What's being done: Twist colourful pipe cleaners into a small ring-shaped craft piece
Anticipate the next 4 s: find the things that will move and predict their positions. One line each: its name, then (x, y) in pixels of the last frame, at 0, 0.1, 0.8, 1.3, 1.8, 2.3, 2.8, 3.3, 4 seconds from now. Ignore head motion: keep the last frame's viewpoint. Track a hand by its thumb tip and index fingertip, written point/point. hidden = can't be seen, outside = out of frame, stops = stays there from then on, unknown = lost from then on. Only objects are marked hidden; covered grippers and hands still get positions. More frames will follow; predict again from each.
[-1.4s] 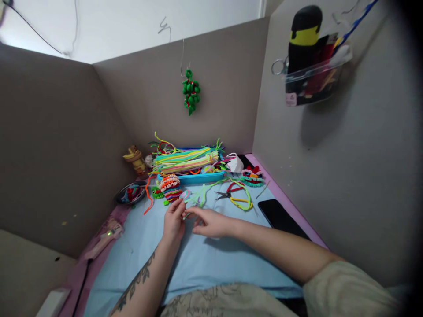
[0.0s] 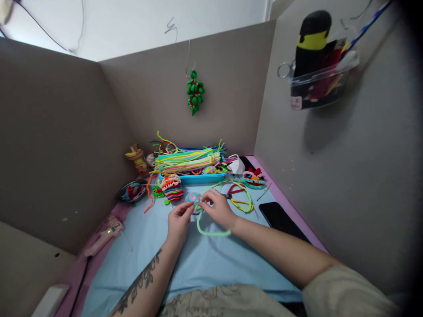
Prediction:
right hand: (200, 203)/(202, 203) (200, 203)/(202, 204) (199, 202)/(200, 203) (202, 204)/(202, 202) (198, 208)/(196, 211) (199, 205)/(200, 198) (201, 200)/(204, 203) (202, 199)/(203, 203) (199, 204)/(200, 204)

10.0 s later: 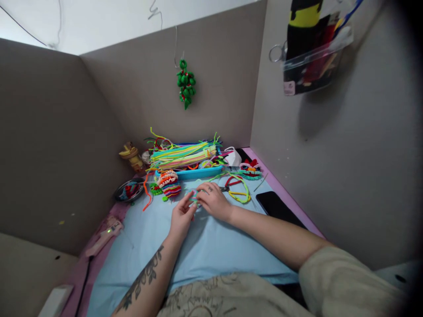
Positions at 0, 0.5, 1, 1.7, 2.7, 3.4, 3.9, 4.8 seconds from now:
pastel pipe cleaner ring with mint green tail: (194, 198) (195, 202) (190, 198) (194, 197) (195, 201) (197, 205) (199, 207) (199, 200)
left hand: (198, 204)/(193, 192) (200, 206)/(196, 195) (191, 201)/(188, 194) (196, 205)/(193, 197) (198, 208)/(197, 195) (196, 205)/(191, 191) (196, 203)/(196, 202) (192, 201)/(191, 198)

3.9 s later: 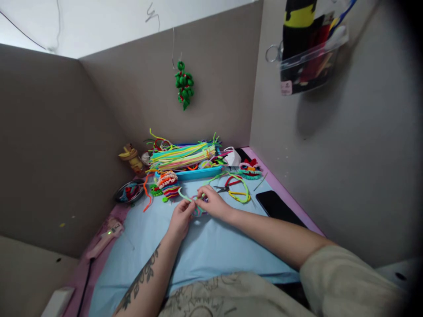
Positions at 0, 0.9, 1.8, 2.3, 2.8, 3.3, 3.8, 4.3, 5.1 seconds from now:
pastel pipe cleaner ring with mint green tail: (199, 208) (199, 201) (193, 206) (197, 196) (194, 199) (198, 201) (192, 200) (189, 199) (194, 197)
left hand: (196, 203)/(196, 202) (192, 202)/(191, 198) (192, 202)/(184, 193) (190, 202)/(187, 193) (196, 206)/(193, 195) (194, 205)/(192, 196) (190, 201)/(186, 192) (188, 200)/(183, 192) (193, 205)/(192, 197)
right hand: (196, 200)/(198, 199) (198, 206)/(200, 197) (195, 208)/(196, 207) (199, 192)/(204, 195) (196, 196)/(199, 199) (208, 190)/(202, 187) (208, 181)/(205, 181) (204, 183)/(206, 187) (207, 178)/(210, 182)

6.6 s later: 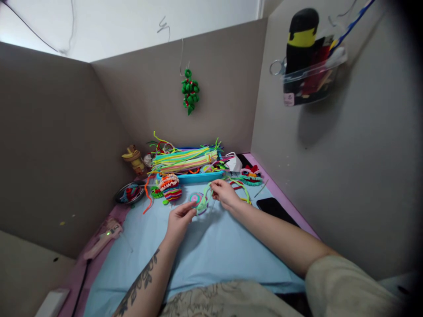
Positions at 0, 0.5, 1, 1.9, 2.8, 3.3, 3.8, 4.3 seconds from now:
pastel pipe cleaner ring with mint green tail: (198, 203) (195, 199) (190, 200) (191, 202) (193, 202) (192, 201) (185, 197) (184, 197)
left hand: (197, 210)/(196, 202) (194, 208)/(191, 200) (188, 202)/(183, 194) (187, 203)/(183, 194) (196, 208)/(191, 200) (193, 205)/(188, 199) (188, 204)/(182, 199) (189, 206)/(185, 200)
right hand: (209, 183)/(212, 186) (201, 198)/(203, 198) (201, 201)/(200, 189) (193, 231)/(189, 226) (201, 201)/(198, 203) (199, 203)/(196, 204) (191, 215)/(193, 212) (194, 212)/(196, 206)

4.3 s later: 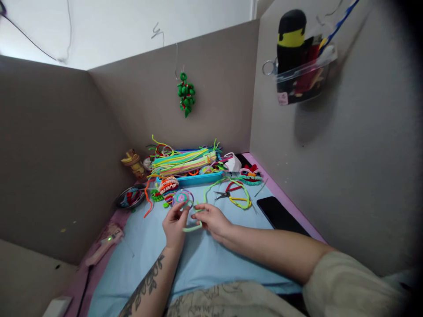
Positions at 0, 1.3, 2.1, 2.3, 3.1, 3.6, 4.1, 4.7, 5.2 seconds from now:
pastel pipe cleaner ring with mint green tail: (183, 200) (189, 202) (193, 205) (196, 206) (194, 205) (194, 205) (194, 202) stops
left hand: (189, 208)/(184, 203) (194, 212)/(193, 207) (193, 211)/(193, 205) (194, 208)/(190, 200) stops
right hand: (193, 214)/(196, 208) (194, 204)/(198, 204) (195, 205)/(202, 211) (196, 206)/(203, 210) (199, 197)/(200, 199) (195, 203)/(199, 206) (198, 201)/(201, 205) (201, 195)/(203, 197) (199, 196)/(205, 203)

